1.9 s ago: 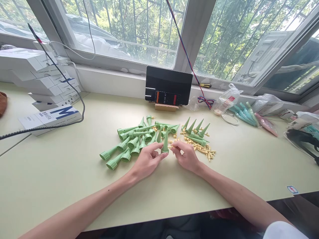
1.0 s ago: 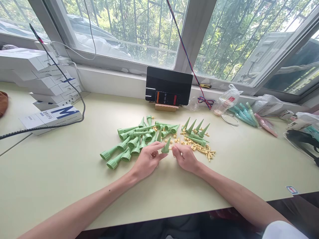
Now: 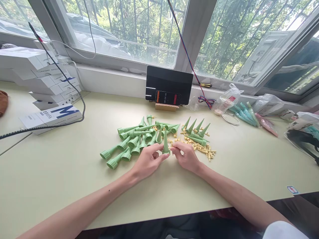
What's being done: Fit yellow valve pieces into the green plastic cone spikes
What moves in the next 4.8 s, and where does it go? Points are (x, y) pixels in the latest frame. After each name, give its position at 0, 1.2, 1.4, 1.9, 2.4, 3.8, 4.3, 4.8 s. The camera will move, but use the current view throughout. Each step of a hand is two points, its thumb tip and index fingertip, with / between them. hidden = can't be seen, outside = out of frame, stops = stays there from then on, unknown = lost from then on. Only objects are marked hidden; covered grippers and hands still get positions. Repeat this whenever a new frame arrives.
left hand: (169, 153)/(169, 153) (170, 153)/(169, 155) (168, 154)/(171, 151) (165, 151)/(173, 145) (165, 150)/(170, 142) (168, 150)/(167, 155) stops

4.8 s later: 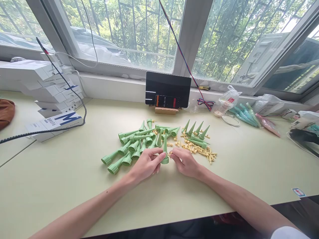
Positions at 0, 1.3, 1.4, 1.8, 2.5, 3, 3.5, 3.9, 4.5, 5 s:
green plastic cone spike: (165, 153) (166, 153) (166, 153) (165, 153) (167, 152) (169, 152) (166, 154) (166, 153) (169, 151) (174, 155)
left hand: (169, 154)/(166, 161) (168, 155)/(170, 157) (168, 155)/(169, 158) (168, 153)/(168, 157) (168, 156)/(170, 156) (167, 156)/(173, 154) (169, 155)/(168, 160) (170, 155)/(166, 163) (168, 156)/(171, 155) (166, 159)/(174, 152)

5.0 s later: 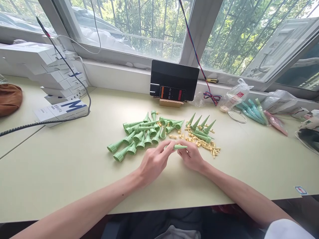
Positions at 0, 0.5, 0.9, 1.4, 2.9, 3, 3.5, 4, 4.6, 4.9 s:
green plastic cone spike: (178, 147) (170, 142) (172, 144) (173, 145) (172, 139) (171, 140) (169, 142) stops
yellow valve body: (175, 144) (174, 143) (174, 150) (173, 153) (175, 143) (175, 143) (174, 144) (174, 149) stops
left hand: (170, 151)/(178, 144) (172, 144)/(174, 147) (175, 146)/(172, 154) (174, 149)/(173, 158) (172, 145)/(172, 136) (172, 148)/(172, 135) (171, 150)/(172, 141) (173, 155)/(171, 154) (172, 149)/(169, 146) (172, 149)/(174, 150)
right hand: (179, 146)/(176, 152) (175, 145)/(181, 153) (172, 151)/(179, 157) (172, 154)/(178, 160) (173, 144)/(182, 151) (173, 144)/(182, 151) (177, 138)/(183, 147) (178, 137)/(181, 146) (183, 133)/(183, 139) (185, 131)/(184, 135)

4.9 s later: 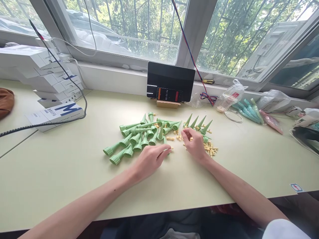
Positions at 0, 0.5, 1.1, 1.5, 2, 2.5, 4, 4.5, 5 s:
small yellow valve piece: hidden hidden hidden (172, 138) (171, 139) (167, 143) (181, 131) stops
left hand: (169, 151)/(171, 152) (172, 162)/(177, 163) (173, 164)/(175, 165) (174, 163)/(174, 166) (168, 147)/(169, 144) (165, 143)/(165, 148) (163, 144)/(164, 146) (169, 149)/(166, 146) (171, 154)/(170, 147)
right hand: (183, 132)/(182, 136) (179, 135)/(180, 141) (176, 139)/(171, 139) (176, 139)/(174, 141) (175, 141)/(173, 140) (172, 148)/(168, 147) (184, 132)/(182, 133) stops

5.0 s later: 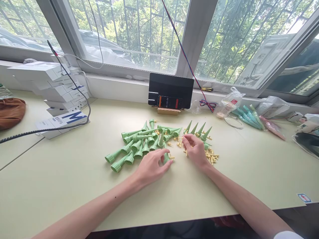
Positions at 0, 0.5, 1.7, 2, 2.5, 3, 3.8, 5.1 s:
green plastic cone spike: (166, 156) (167, 159) (160, 142) (161, 143) (162, 146) (162, 145) (164, 146) (165, 149)
yellow valve body: (171, 157) (173, 163) hidden hidden hidden hidden (169, 149) (170, 152)
small yellow valve piece: (181, 137) (181, 137) (177, 142) (176, 143) (175, 147) (173, 147) (172, 148) (173, 150)
left hand: (172, 161)/(171, 154) (172, 165)/(173, 159) (165, 150)/(165, 141) (165, 152)/(160, 134) (167, 154)/(163, 139) (168, 153)/(162, 139) (169, 154)/(165, 141) (169, 156)/(167, 142)
right hand: (183, 139)/(182, 140) (183, 139)/(182, 140) (180, 146)/(178, 144) (179, 146)/(178, 144) (177, 149)/(176, 146) (177, 150)/(176, 147) (175, 151)/(172, 149) (173, 152)/(171, 152)

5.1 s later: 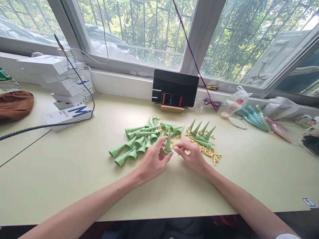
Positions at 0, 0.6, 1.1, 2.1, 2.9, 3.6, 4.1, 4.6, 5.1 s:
left hand: (172, 153)/(170, 140) (171, 155)/(171, 141) (171, 155)/(171, 141) (171, 154)/(169, 141) (172, 155)/(170, 141) (173, 153)/(172, 149) (173, 153)/(173, 153) (175, 154)/(174, 153) (173, 151)/(174, 150)
right hand: (176, 149)/(174, 149) (177, 148)/(178, 156) (177, 148)/(177, 157) (175, 150)/(175, 153) (176, 148)/(177, 156) (175, 149)/(175, 150) (176, 149)/(176, 154) (177, 148)/(179, 158) (175, 151)/(174, 149)

